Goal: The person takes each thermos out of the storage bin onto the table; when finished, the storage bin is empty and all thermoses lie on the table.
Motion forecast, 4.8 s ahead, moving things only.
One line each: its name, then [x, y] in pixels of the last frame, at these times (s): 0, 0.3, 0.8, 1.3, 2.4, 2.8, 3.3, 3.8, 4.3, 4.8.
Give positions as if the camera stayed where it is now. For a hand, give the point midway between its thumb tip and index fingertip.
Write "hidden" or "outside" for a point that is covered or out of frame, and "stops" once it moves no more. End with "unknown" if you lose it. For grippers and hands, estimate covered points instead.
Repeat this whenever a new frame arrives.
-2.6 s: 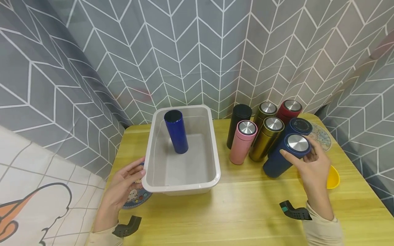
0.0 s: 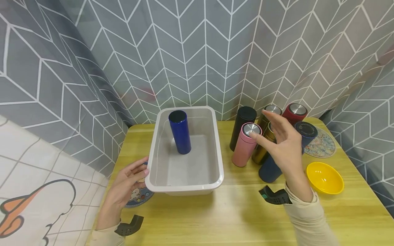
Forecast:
glossy blue thermos with black top: [180, 133] [180, 133] [180, 133] [180, 133] [181, 133] [184, 132] [189, 122] [211, 116] [239, 131] [254, 149]
right hand: [258, 123] [224, 119] [197, 115] [184, 115] [174, 120] [176, 118] [185, 108] [211, 102] [242, 119] [258, 139]

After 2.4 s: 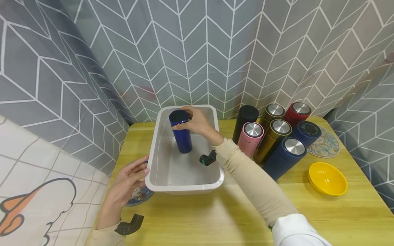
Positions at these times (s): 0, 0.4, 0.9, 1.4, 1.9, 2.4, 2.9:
glossy blue thermos with black top: [182, 132] [184, 131] [189, 122] [211, 117] [240, 133] [256, 150] [248, 163]
right hand: [174, 119] [176, 117] [185, 108] [211, 102] [243, 120] [260, 140] [249, 153]

